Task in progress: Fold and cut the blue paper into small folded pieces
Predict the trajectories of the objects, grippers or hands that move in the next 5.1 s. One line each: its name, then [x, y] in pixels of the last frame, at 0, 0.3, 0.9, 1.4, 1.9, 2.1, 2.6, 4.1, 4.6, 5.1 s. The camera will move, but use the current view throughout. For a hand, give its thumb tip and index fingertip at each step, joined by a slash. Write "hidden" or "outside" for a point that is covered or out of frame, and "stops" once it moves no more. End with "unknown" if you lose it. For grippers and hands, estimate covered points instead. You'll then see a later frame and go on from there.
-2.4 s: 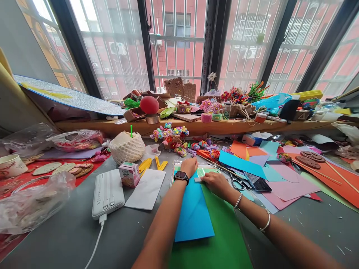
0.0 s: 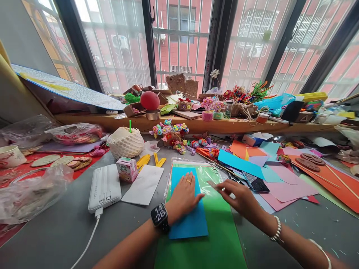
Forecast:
small flat ruler: [223, 194] [210, 190] [209, 183] [210, 182] [210, 182] [207, 188] [206, 188] [202, 180] [198, 171] [206, 186]
left hand: [204, 195]/[197, 178] [208, 208]/[198, 185] stops
right hand: [219, 192]/[215, 192] [205, 183]/[206, 185] [202, 177]/[204, 179] [200, 173]/[202, 175] [203, 169]/[205, 174] [201, 173]/[204, 180] [200, 176]/[201, 182] [193, 167]/[196, 173] [186, 159]/[190, 163] [193, 177]/[200, 182]

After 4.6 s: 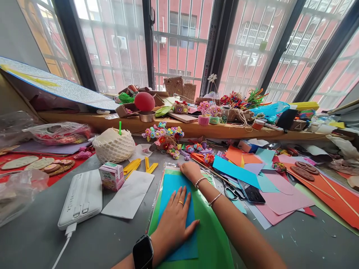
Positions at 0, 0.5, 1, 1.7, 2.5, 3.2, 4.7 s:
small flat ruler: [192, 178] [199, 195] [197, 189] [198, 185] [203, 196] [200, 185] [204, 181]
right hand: [179, 164]/[184, 169] [186, 185]/[193, 190] [187, 178]/[192, 183] [188, 175]/[192, 179] [190, 182]/[197, 189] [190, 172]/[195, 177] [194, 181]/[192, 182]

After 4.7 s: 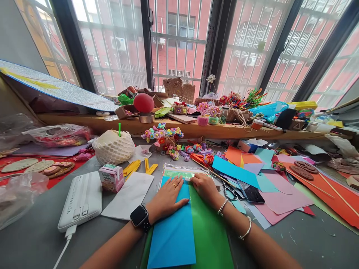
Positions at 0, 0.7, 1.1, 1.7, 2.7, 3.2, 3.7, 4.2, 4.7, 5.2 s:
blue creased paper sheet: [174, 217] [173, 218] [173, 217] [173, 216] [173, 209] [173, 207] [174, 205] [173, 205] [174, 213] [172, 221]
small flat ruler: [203, 182] [205, 194] [208, 199] [211, 207] [211, 203] [208, 199] [210, 216] [216, 227] [218, 220] [204, 194]
left hand: [189, 200]/[184, 181] [185, 196]/[184, 181] [185, 197]/[184, 182] [186, 197]/[184, 181] [192, 202]/[192, 184] unknown
right hand: [193, 182]/[192, 184] [199, 197]/[197, 200] [200, 203]/[199, 206] [203, 213]/[198, 213] [204, 208]/[200, 211] [200, 205]/[197, 205] [203, 222]/[199, 222] [208, 245]/[201, 239] [212, 223]/[203, 221] [196, 197]/[195, 197]

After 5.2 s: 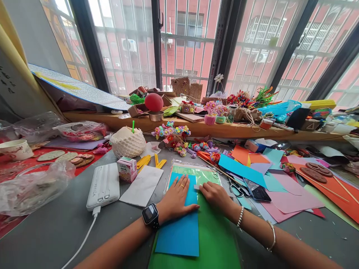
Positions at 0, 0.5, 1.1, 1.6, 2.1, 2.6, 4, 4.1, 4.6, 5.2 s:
blue creased paper sheet: [181, 211] [181, 211] [181, 210] [180, 210] [180, 211] [180, 210] [185, 199] [189, 190] [190, 160] [188, 172]
small flat ruler: [210, 189] [208, 179] [209, 182] [213, 195] [220, 217] [224, 240] [222, 185] stops
left hand: [199, 209]/[191, 181] [200, 208]/[191, 181] [198, 207]/[192, 181] [197, 200]/[191, 181] [196, 200]/[191, 181] [196, 200]/[191, 181] [181, 185]/[181, 177] [183, 183]/[185, 179] [179, 168]/[179, 172] [178, 168]/[178, 170]
right hand: [203, 191]/[201, 191] [201, 181]/[200, 182] [201, 187]/[201, 188] [204, 200]/[204, 202] [207, 227]/[202, 223] [207, 263]/[205, 259] [204, 226]/[196, 219] [211, 202]/[203, 204] [211, 153]/[209, 149] [200, 166]/[200, 169]

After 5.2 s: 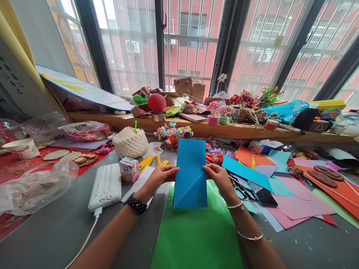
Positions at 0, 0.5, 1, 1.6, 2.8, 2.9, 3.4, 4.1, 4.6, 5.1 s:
blue creased paper sheet: [191, 173] [188, 173] [189, 172] [187, 176] [182, 171] [187, 171] [187, 173] [189, 182] stops
left hand: [180, 169]/[181, 171] [180, 169]/[179, 170] [180, 169]/[179, 170] [182, 170]/[186, 167] [179, 167]/[180, 167] [180, 167]/[181, 167] [176, 165]/[177, 165] [154, 150]/[156, 148] [156, 152]/[160, 151] [151, 152]/[163, 150]
right hand: [203, 167]/[203, 170] [200, 170]/[200, 172] [199, 171]/[200, 169] [194, 171]/[185, 171] [209, 162]/[186, 169] [208, 162]/[187, 169] [212, 164]/[202, 161] [259, 162]/[244, 155] [255, 164]/[243, 157] [250, 160]/[245, 165]

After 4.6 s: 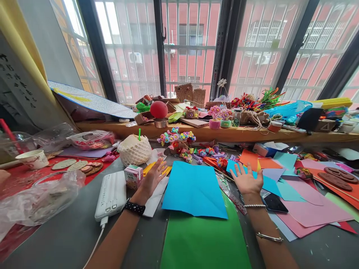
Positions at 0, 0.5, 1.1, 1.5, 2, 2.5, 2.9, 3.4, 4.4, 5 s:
blue creased paper sheet: [194, 188] [194, 188] [193, 188] [193, 188] [193, 187] [191, 192] [191, 193] [192, 195] [203, 181] [216, 170]
left hand: [160, 159]/[164, 157] [154, 159]/[166, 157] [180, 167]/[172, 158] [178, 168]/[172, 158] [178, 167]/[173, 167] [180, 169]/[172, 169] [178, 172]/[171, 171] [178, 171]/[172, 171] [197, 151]/[199, 147] [204, 148]/[207, 149]
right hand: [261, 168]/[248, 161] [255, 164]/[250, 169] [259, 167]/[241, 158] [257, 167]/[241, 160] [256, 167]/[240, 160] [255, 167]/[240, 160] [253, 166]/[238, 160] [241, 164]/[233, 161] [207, 151]/[204, 151] [215, 147]/[209, 148]

